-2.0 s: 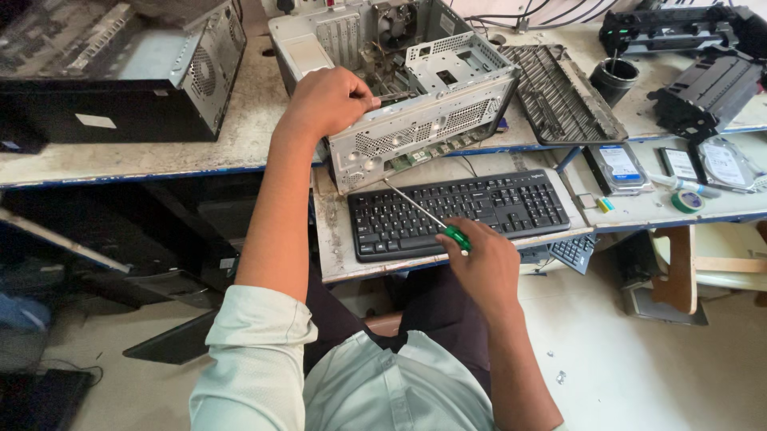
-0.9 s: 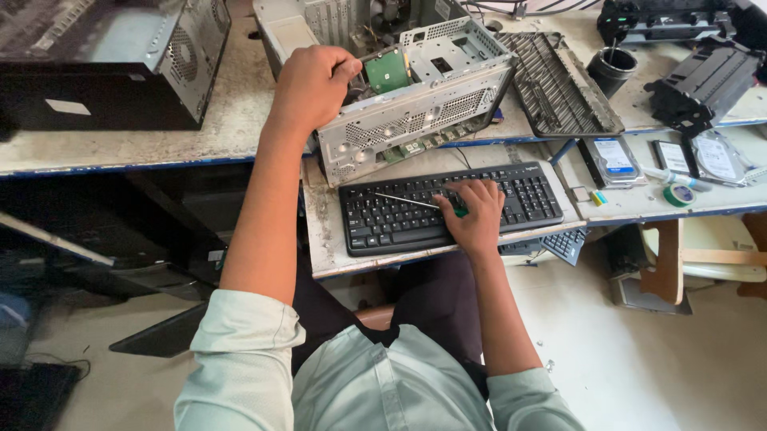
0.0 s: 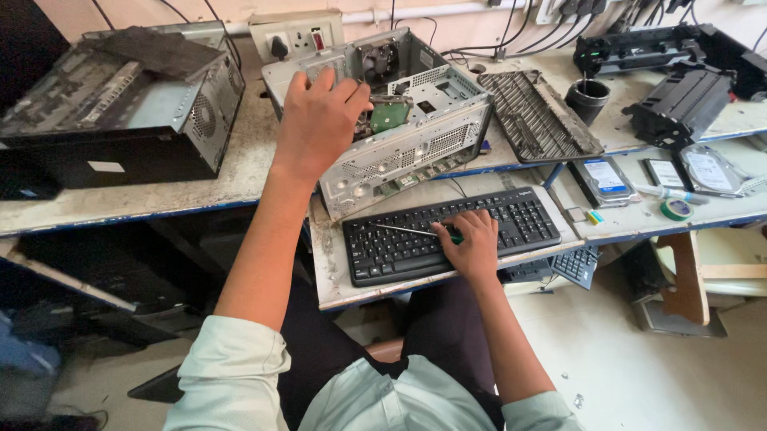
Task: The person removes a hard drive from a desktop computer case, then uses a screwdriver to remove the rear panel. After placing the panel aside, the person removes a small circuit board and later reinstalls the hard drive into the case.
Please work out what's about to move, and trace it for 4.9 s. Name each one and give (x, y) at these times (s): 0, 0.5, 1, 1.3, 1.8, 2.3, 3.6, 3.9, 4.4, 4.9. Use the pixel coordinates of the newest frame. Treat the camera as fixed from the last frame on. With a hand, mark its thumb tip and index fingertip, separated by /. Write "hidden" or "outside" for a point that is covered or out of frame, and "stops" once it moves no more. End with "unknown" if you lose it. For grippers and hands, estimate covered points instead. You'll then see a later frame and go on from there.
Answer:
hard drive with green circuit board: (379, 115) (352, 99) (423, 245) (462, 230) (497, 214) (492, 216) (511, 211) stops
left hand: (369, 103)/(362, 88) (313, 67)/(319, 78) (406, 223)/(407, 221) (398, 224)/(392, 211) (401, 249)/(395, 232) (397, 249)/(393, 236) (402, 248)/(396, 230) (408, 252)/(401, 233) (412, 269)/(401, 240) (409, 253)/(404, 229)
right hand: (436, 226)/(446, 224) (436, 225)/(447, 225) (461, 225)/(445, 222) (506, 215)/(490, 226) (531, 209)/(524, 210) (518, 215)/(531, 211) (401, 141)/(402, 117) (402, 134)/(410, 119) (407, 136)/(420, 126) (408, 142)/(418, 127)

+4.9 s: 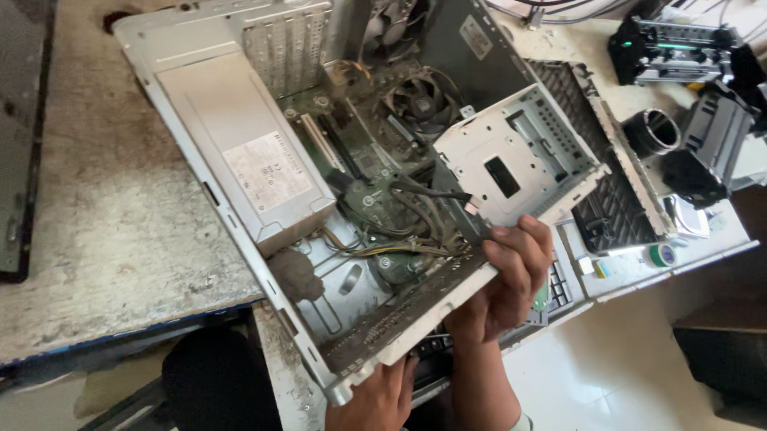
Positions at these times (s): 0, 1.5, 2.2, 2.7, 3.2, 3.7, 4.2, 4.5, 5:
black ribbed plastic case panel: (602, 156) (602, 156) (674, 160) outside outside outside stops
hard drive with green circuit board: hidden hidden hidden (605, 167) (605, 167) (605, 167) (609, 164) (661, 180) (668, 412)
left hand: (410, 364)/(401, 324) (404, 375)/(392, 350) (452, 381)/(443, 355) (443, 384)/(434, 357) (443, 387)/(432, 359) (446, 387)/(435, 360) (448, 391)/(438, 364) (455, 395)/(446, 369) outside
right hand: (474, 277)/(489, 246) (451, 320)/(444, 293) (689, 219)/(644, 206) (762, 252)/(752, 238) (734, 209)/(707, 193) (652, 202)/(635, 199) (581, 189)/(649, 171) (636, 198)/(696, 186) outside

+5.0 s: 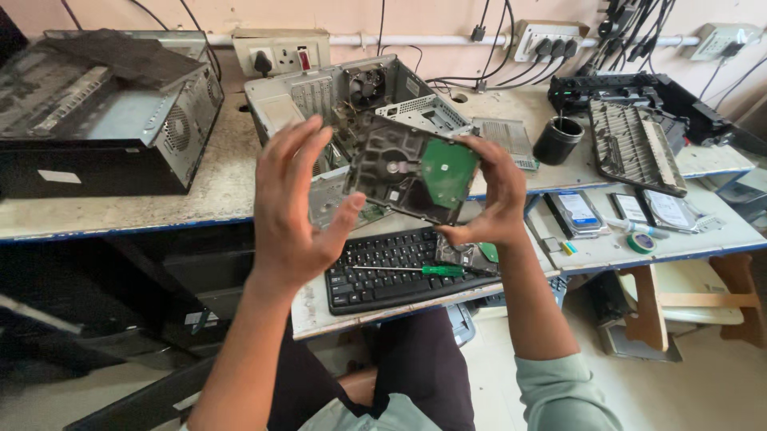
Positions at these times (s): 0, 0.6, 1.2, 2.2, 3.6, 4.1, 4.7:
hard drive with green circuit board: (413, 169) (300, 75) (342, 120) (346, 131) stops
black SATA cable: hidden hidden (372, 98) (372, 106) (372, 106) (369, 109) (372, 116)
left hand: (363, 195)/(333, 136) (284, 58)/(297, 64) (323, 94)/(312, 113) (332, 106)/(316, 128) (331, 103)/(315, 123) (333, 109)/(315, 126) (335, 109)/(317, 123)
right hand: (438, 224)/(470, 138) (378, 102)/(377, 76) (378, 92)/(373, 94) (378, 101)/(376, 104) (379, 108)/(376, 103) (377, 117)/(372, 109) (377, 120)/(371, 109)

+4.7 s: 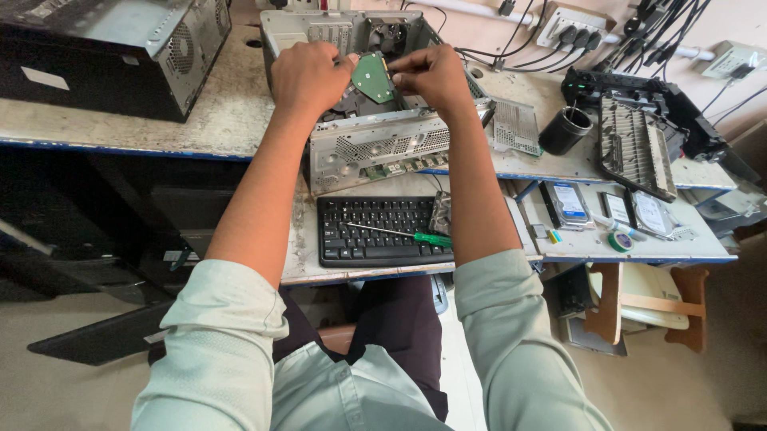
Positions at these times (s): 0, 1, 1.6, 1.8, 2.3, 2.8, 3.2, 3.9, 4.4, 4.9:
hard drive with green circuit board: (364, 87) (366, 85) (368, 86) (371, 90) (372, 91) (364, 85) (375, 32) (364, 72) (366, 78) (360, 79)
left hand: (356, 57)/(334, 69) (358, 58)/(339, 73) (364, 61)/(348, 66) (365, 64)/(350, 66) (365, 65)/(348, 72) (358, 55)/(334, 65) (288, 11)/(307, 30) (328, 28)/(326, 31) (333, 34)/(330, 44) (334, 38)/(329, 48)
right hand: (396, 77)/(391, 65) (388, 82)/(408, 62) (374, 77)/(366, 55) (381, 81)/(377, 76) (370, 71)/(366, 65) (361, 46)/(370, 63) (404, 6)/(393, 28) outside/(384, 34) (372, 61)/(362, 61) (361, 77)/(359, 77)

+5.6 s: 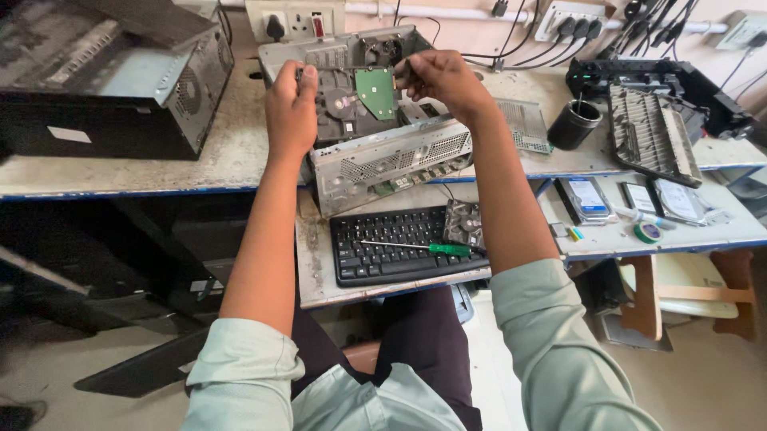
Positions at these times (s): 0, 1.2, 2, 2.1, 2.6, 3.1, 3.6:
hard drive with green circuit board: (354, 102) (353, 103) (355, 105) (356, 105) (355, 105) (363, 112) (361, 125)
left hand: (311, 68)/(309, 80) (311, 68)/(311, 83) (318, 72)/(311, 79) (318, 71)/(311, 78) (317, 72)/(310, 79) (336, 91)/(326, 100) (358, 108)/(349, 126)
right hand: (412, 59)/(399, 71) (401, 74)/(398, 79) (398, 79)/(398, 81) (399, 78)/(399, 82) (396, 76)/(397, 58) (382, 98)/(386, 95) (390, 122)/(384, 108)

